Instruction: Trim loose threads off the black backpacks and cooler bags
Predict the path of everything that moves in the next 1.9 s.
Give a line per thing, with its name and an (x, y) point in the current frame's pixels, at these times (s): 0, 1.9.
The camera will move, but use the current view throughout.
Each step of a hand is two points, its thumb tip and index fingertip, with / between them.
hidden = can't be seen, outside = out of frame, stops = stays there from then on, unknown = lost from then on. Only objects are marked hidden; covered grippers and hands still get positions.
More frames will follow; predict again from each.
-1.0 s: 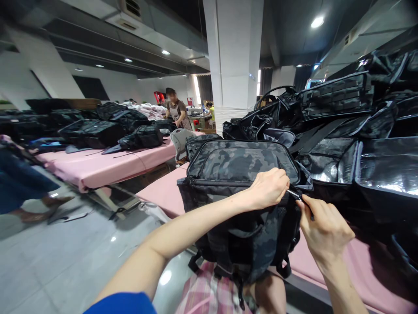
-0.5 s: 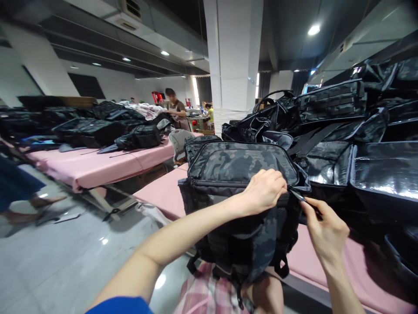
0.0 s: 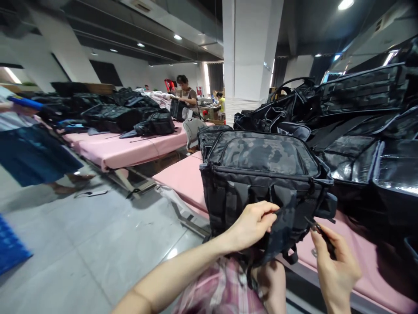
small black thread snips: (321, 234) (270, 218)
left hand: (275, 217)/(280, 215) (238, 219)/(238, 216)
right hand: (314, 232)/(317, 226) (266, 220)/(263, 211)

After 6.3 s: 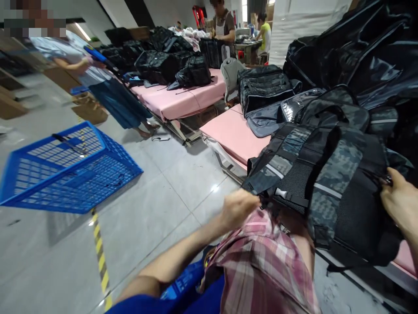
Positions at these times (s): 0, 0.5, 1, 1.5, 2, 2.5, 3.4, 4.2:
black camouflage backpack: (327, 185) (324, 181) (319, 179) (319, 178) (317, 168) (323, 180) (322, 177) (314, 188)
small black thread snips: hidden (282, 203) (314, 214) (312, 216) (308, 213) (300, 220) (331, 196) (293, 215)
left hand: (258, 198)/(260, 196) (268, 205)/(263, 208) (278, 194)/(276, 200) (283, 199)/(279, 203) (279, 210)/(276, 217) (294, 205)/(292, 203) (241, 183)/(242, 185) (267, 205)/(265, 203)

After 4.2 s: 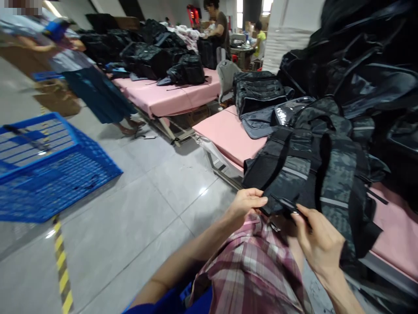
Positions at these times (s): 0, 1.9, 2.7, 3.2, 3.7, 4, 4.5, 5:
black camouflage backpack: (313, 183) hidden (313, 196) (318, 200) (321, 204) (311, 203) (314, 199) (315, 199)
small black thread snips: (294, 209) hidden (415, 237) (324, 217) (336, 235) (373, 244) (407, 195) (365, 173)

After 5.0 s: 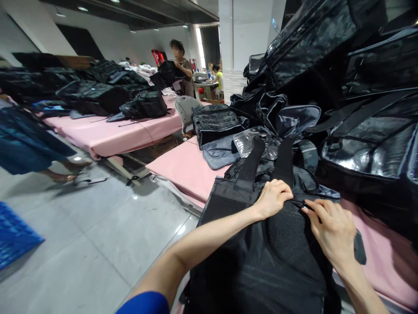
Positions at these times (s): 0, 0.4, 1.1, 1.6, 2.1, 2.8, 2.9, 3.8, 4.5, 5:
black camouflage backpack: (265, 249) (267, 245) (263, 247) (260, 246) (255, 244) (256, 240) (256, 240) (256, 240) (253, 244) (262, 236)
small black thread snips: (304, 206) (309, 205) (312, 207) (301, 204) (267, 189) (263, 193) (262, 194) (266, 193) (266, 188) (306, 190)
left hand: (291, 193)/(290, 200) (270, 179)/(272, 193) (221, 190)/(224, 199) (217, 192)/(221, 200) (249, 193)/(249, 190) (249, 188)/(249, 190) (249, 188)/(249, 191) (251, 191)/(253, 193) (236, 191)/(237, 193) (253, 291)/(262, 274)
right hand: (308, 207)/(307, 201) (310, 207)/(312, 203) (309, 207)/(311, 203) (301, 206)/(306, 202) (267, 190)/(271, 189) (262, 193)/(267, 193) (260, 192)/(264, 193) (265, 193)/(269, 193) (270, 185)/(272, 185) (297, 189)/(307, 188)

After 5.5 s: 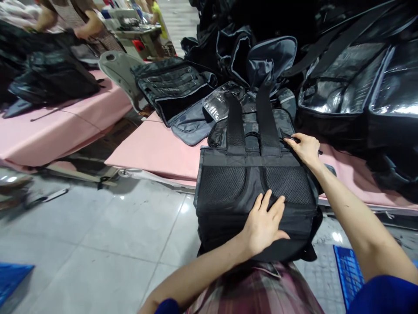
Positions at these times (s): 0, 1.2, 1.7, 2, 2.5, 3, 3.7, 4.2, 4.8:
black camouflage backpack: (256, 188) (253, 193) (247, 201) (224, 182) (237, 204) (226, 203) (208, 219) (214, 213) (205, 216)
small black thread snips: (292, 139) (257, 140) (202, 137) (238, 130) (343, 110) (308, 177) (262, 157) (279, 148) (263, 138)
right hand: (286, 138)/(292, 137) (250, 143)/(254, 142) (194, 137)/(202, 138) unknown

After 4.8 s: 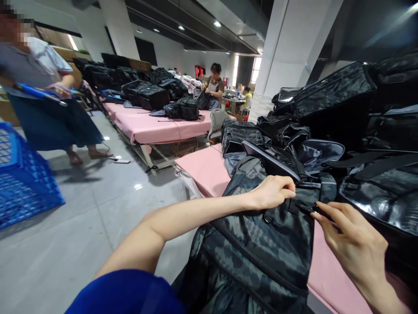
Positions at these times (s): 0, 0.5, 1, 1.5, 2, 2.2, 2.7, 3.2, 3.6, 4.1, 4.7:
black camouflage backpack: (255, 244) (252, 241) (252, 243) (253, 244) (254, 242) (253, 242) (247, 243) (243, 243) (240, 245) (240, 249) (243, 248)
small black thread snips: (317, 210) (303, 203) (304, 219) (316, 216) (314, 213) (305, 209) (295, 206) (285, 203) (301, 204) (286, 207) (305, 219)
left hand: (293, 195)/(292, 198) (290, 192)/(290, 196) (282, 195)/(286, 196) (291, 204)/(286, 205) (285, 197)/(284, 199) (284, 192)/(284, 194) (281, 188)/(281, 191) (275, 183)/(279, 186) (279, 200)/(272, 201) (273, 201)/(274, 205) (266, 209)/(261, 212)
right hand: (315, 211)/(319, 204) (309, 206)/(311, 202) (309, 226)/(307, 218) (319, 223)/(320, 214) (313, 217)/(315, 210) (309, 212)/(309, 205) (300, 203)/(301, 204) (285, 203)/(288, 204) (300, 206)/(302, 203) (290, 207)/(294, 205) (304, 224)/(305, 217)

